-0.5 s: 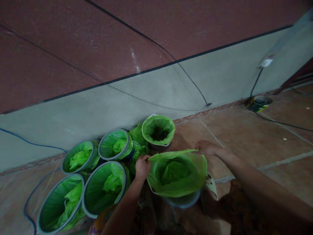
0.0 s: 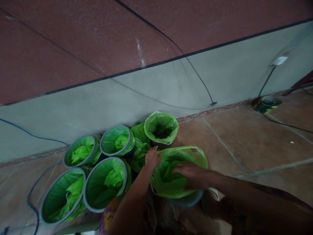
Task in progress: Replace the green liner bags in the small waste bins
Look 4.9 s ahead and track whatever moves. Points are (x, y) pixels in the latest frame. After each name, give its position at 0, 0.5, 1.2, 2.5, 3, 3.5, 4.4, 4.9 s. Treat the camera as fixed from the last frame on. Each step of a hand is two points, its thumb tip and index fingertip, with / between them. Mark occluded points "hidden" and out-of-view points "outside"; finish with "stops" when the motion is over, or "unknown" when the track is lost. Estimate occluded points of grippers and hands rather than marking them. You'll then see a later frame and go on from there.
filled green drawstring liner bag: (177, 171) (180, 170) (179, 173) (178, 173) (178, 169) (177, 164) (179, 165) (181, 167)
left hand: (160, 155)/(157, 147) (157, 150)/(160, 150) (166, 152)/(169, 149) unknown

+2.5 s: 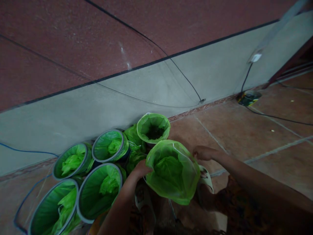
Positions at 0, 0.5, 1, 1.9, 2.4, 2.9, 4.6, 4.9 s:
filled green drawstring liner bag: (173, 172) (172, 168) (170, 163) (170, 165) (173, 166) (171, 166) stops

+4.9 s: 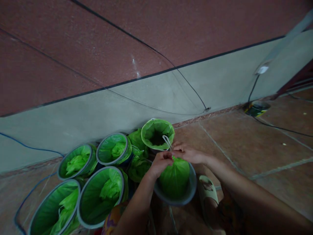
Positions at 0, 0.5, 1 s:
left hand: (177, 161)/(174, 159) (169, 151)/(169, 153) (168, 156)/(172, 153)
right hand: (170, 153)/(177, 160) (169, 145)/(171, 153) (176, 155)/(174, 157)

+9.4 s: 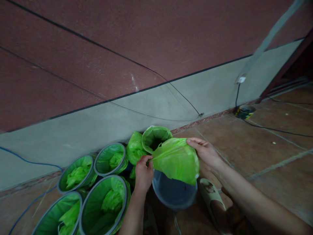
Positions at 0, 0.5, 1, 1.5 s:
empty green liner bag: (177, 160) (180, 159) (173, 164) (171, 157)
left hand: (151, 162)/(154, 159) (162, 161)/(163, 163) (157, 163)/(163, 162) (141, 164)/(142, 164)
right hand: (185, 142)/(183, 143) (160, 177)/(154, 175) (171, 159)/(165, 156) (193, 148)/(183, 141)

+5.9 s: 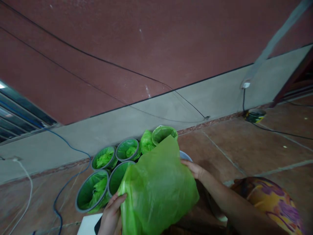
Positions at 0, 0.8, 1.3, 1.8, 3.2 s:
empty green liner bag: (159, 189) (169, 181) (170, 169) (164, 161) (173, 165)
left hand: (127, 196)/(124, 192) (131, 176)/(127, 161) (132, 172)/(136, 166) (114, 169)/(115, 168) (140, 172)/(141, 172)
right hand: (177, 161)/(173, 164) (205, 155)/(199, 144) (213, 152)/(206, 152) (219, 142)/(217, 141) (205, 155)/(203, 157)

